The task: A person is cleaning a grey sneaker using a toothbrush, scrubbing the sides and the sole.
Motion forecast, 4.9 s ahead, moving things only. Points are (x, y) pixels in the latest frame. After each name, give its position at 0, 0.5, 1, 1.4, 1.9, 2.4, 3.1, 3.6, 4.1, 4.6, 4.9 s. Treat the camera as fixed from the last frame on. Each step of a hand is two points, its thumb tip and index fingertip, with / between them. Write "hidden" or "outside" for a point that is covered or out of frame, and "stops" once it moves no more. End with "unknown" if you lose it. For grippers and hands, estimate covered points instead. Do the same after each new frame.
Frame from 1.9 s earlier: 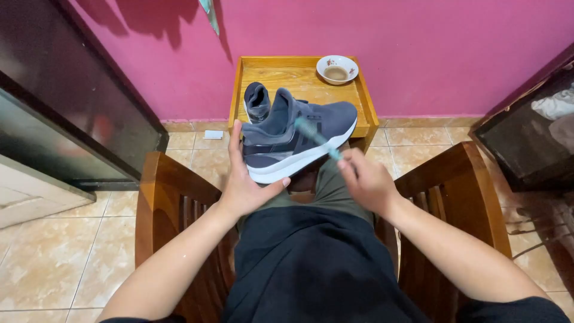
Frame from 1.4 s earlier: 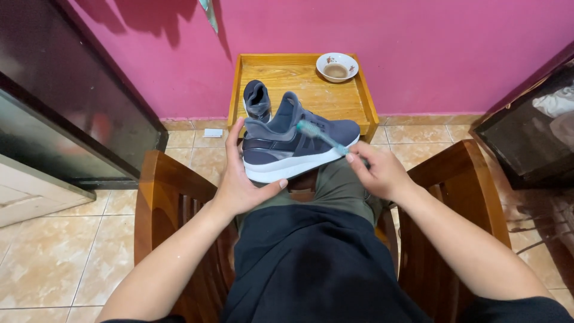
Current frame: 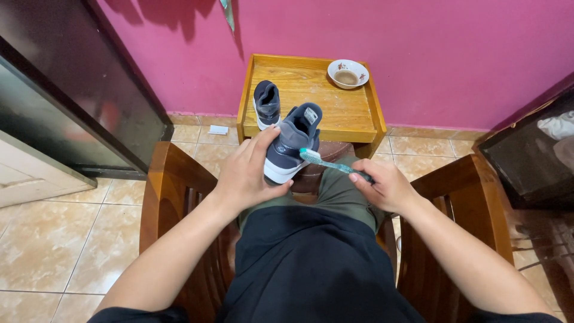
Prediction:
grey sneaker with white midsole: (292, 144) (292, 148) (297, 154) (299, 156) (295, 156) (294, 165) (300, 171) (308, 175) (307, 178) stops
teal toothbrush: (335, 166) (336, 165) (338, 166) (334, 166) (337, 168) (334, 165) (344, 173) (349, 170) (328, 179) (342, 170) (334, 174)
left hand: (288, 182)/(277, 129) (291, 185)/(272, 128) (296, 188)/(281, 134) (298, 187)/(287, 140) (290, 182)/(288, 140) (282, 188)/(290, 145) (292, 194)/(299, 154) (298, 197)/(295, 163) (297, 200)/(297, 163) (294, 197)/(294, 158) (289, 197)/(296, 158)

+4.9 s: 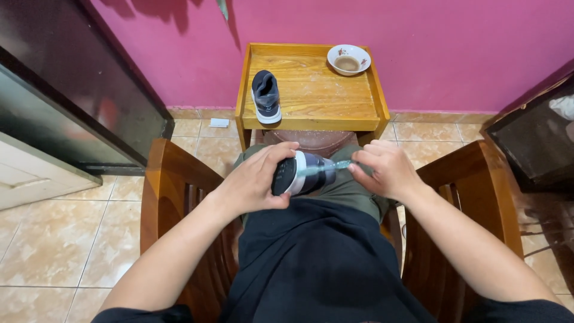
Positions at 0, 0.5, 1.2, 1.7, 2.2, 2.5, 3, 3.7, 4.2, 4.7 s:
grey sneaker with white midsole: (304, 172) (299, 176) (297, 169) (299, 170) (300, 170) (298, 170) (290, 151) (289, 134) (308, 130) (310, 133)
teal toothbrush: (335, 166) (331, 164) (325, 153) (330, 153) (332, 149) (328, 158) (329, 132) (324, 132) (314, 147) (348, 128)
left hand: (289, 192)/(294, 153) (278, 188)/(295, 147) (274, 178)/(292, 138) (277, 180)/(294, 139) (277, 179)/(296, 138) (276, 177)/(294, 136) (305, 158)/(284, 109) (268, 132)/(279, 122) (330, 166)/(300, 121) (309, 164)/(301, 132)
right hand: (349, 165)/(354, 161) (351, 165)/(350, 162) (344, 165)/(342, 160) (347, 160)/(345, 154) (349, 156)/(349, 151) (342, 165)/(340, 158) (320, 152)/(316, 142) (284, 183)/(304, 128) (311, 180)/(321, 138) (364, 137)/(352, 126)

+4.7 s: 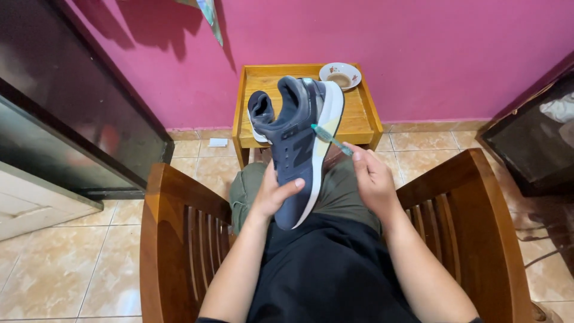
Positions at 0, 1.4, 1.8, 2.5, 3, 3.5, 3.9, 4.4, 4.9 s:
teal toothbrush: (339, 145) (337, 168) (347, 151) (333, 173) (341, 148) (346, 149) (339, 166) (346, 149) (330, 168)
left hand: (303, 182)/(295, 150) (309, 182)/(306, 156) (310, 183)/(305, 154) (302, 179)/(299, 155) stops
right hand: (355, 154)/(343, 143) (351, 174)/(346, 178) (362, 162)/(355, 165) (345, 177)/(340, 178) (355, 163)/(349, 166) (363, 164)/(359, 164) (360, 174)/(355, 175) (363, 163)/(359, 165) (344, 176)/(341, 179)

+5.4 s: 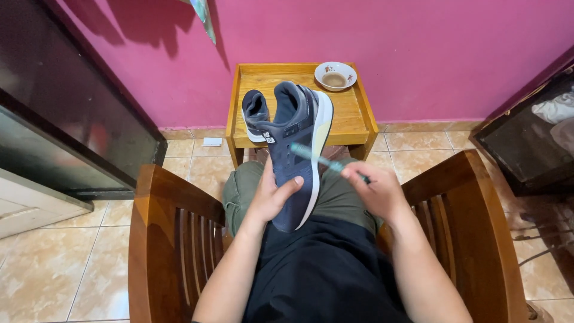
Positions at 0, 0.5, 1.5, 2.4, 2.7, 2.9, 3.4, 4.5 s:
teal toothbrush: (329, 163) (334, 166) (356, 136) (357, 146) (341, 149) (341, 149) (354, 144) (341, 160)
left hand: (303, 178)/(287, 146) (305, 184)/(285, 142) (309, 182)/(282, 138) (282, 175)/(291, 162) (276, 169)/(289, 155) (285, 171)/(289, 157) (266, 160)/(288, 153) (265, 168)/(287, 157)
right hand: (343, 170)/(340, 170) (349, 175)/(347, 173) (365, 153)/(358, 166) (326, 188)/(335, 182) (349, 160)/(344, 177) (348, 160)/(350, 154) (365, 160)/(364, 154) (350, 174)/(352, 165)

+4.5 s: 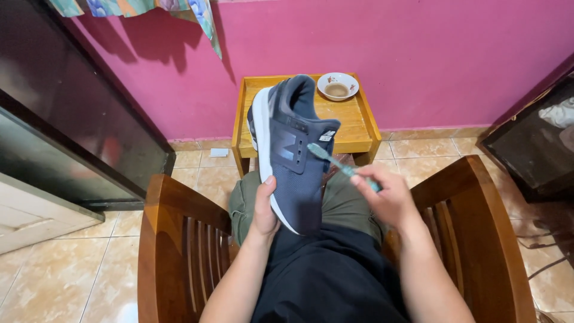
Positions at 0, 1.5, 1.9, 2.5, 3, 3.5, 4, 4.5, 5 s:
grey sneaker with white midsole: (294, 154) (307, 151) (313, 154) (309, 152) (310, 153) (310, 149) (302, 148) (305, 149) (300, 147)
teal toothbrush: (343, 168) (351, 165) (366, 148) (349, 171) (360, 159) (408, 130) (377, 142) (366, 153) (331, 169)
left hand: (270, 176)/(291, 165) (297, 194)/(263, 140) (299, 201)/(272, 142) (302, 200)/(276, 142) (306, 201)/(278, 140) (306, 204)/(285, 145) (292, 185)/(298, 159) (293, 184)/(302, 158) (294, 183)/(300, 162)
right hand: (353, 181)/(355, 173) (354, 174)/(356, 168) (372, 169)/(369, 164) (361, 182)/(358, 177) (365, 175)/(366, 169) (411, 151)/(402, 154) (383, 163)/(381, 161) (372, 169)/(372, 166) (337, 186)/(335, 182)

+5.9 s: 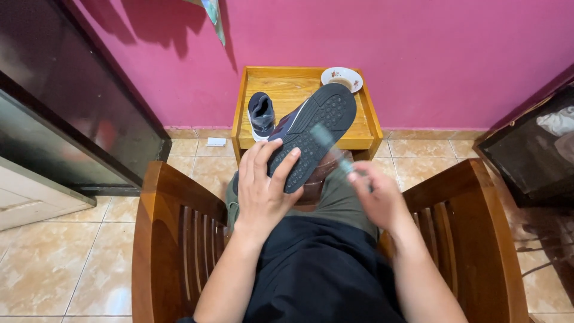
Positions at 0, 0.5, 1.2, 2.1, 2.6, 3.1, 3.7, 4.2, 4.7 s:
grey sneaker with white midsole: (309, 138) (306, 139) (311, 140) (309, 131) (258, 111) (273, 108) (289, 110) (290, 106) (293, 106)
teal toothbrush: (341, 160) (363, 148) (348, 159) (295, 146) (258, 132) (265, 133) (278, 139) (277, 138) (283, 133)
left hand: (298, 176)/(299, 149) (298, 176)/(298, 148) (300, 173)/(303, 147) (306, 175)/(308, 150) (270, 144)/(262, 120) (277, 146)/(271, 124) (288, 153)/(284, 132) (287, 153)/(282, 131) (290, 154)/(292, 129)
right hand: (349, 177)/(347, 168) (372, 169)/(367, 163) (365, 177)/(364, 168) (322, 176)/(328, 169) (311, 166)/(310, 162) (349, 162)/(349, 155) (319, 180)/(322, 167) (304, 177)/(305, 176) (316, 147)/(311, 147)

